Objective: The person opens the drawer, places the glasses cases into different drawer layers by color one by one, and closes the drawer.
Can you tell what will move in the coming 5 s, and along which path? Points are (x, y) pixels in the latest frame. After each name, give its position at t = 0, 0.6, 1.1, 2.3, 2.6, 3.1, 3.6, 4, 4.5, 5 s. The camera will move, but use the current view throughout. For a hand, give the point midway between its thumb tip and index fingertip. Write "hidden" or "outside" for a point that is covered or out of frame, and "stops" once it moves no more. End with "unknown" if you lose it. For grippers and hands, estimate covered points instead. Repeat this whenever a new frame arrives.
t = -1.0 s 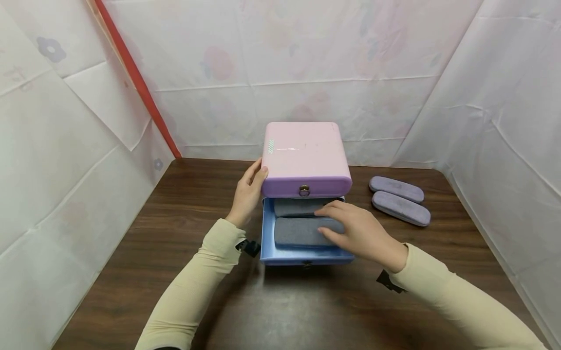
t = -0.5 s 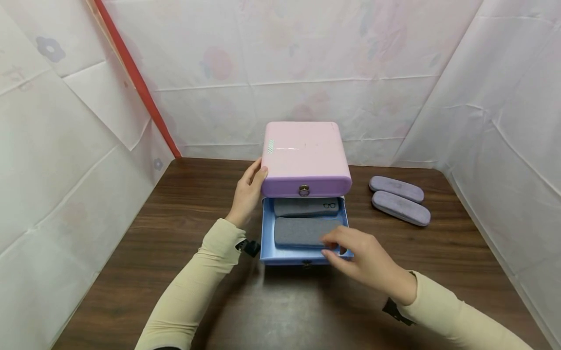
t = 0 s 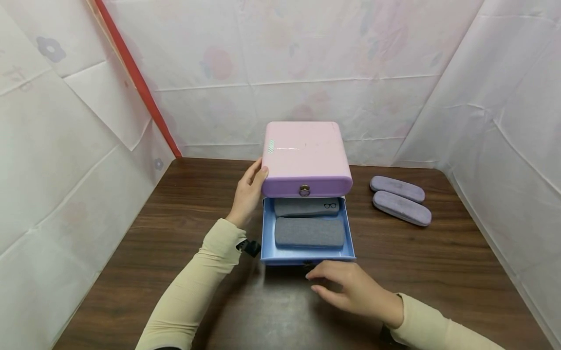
blue plastic drawer: (308, 236) (308, 236) (308, 236) (307, 236) (307, 236) (307, 234) (307, 225) (306, 217) (305, 209) (305, 205)
right hand: (301, 285) (302, 280) (300, 278) (298, 273) (298, 272) (297, 264) (297, 245) unknown

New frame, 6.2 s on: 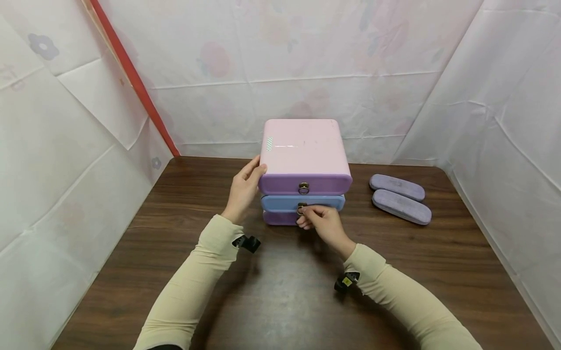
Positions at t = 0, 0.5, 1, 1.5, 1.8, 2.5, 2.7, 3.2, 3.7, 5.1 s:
right hand: (294, 210) (293, 210) (294, 208) (294, 210) (295, 212) (299, 221) (298, 225) (295, 226) (291, 228) (294, 236)

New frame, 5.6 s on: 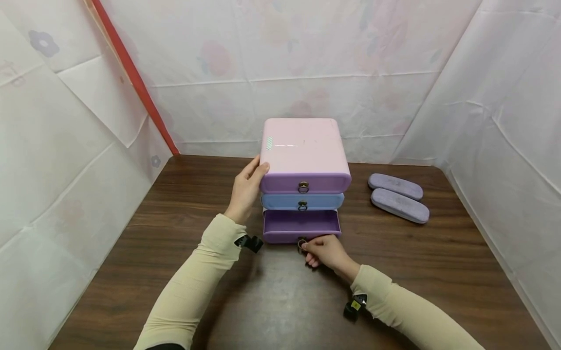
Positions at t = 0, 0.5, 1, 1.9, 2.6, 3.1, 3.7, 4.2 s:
purple plastic drawer: (302, 227) (302, 233) (302, 238) stops
right hand: (295, 250) (295, 264) (295, 277) (295, 282) (296, 285) (324, 237) (378, 182) (382, 190)

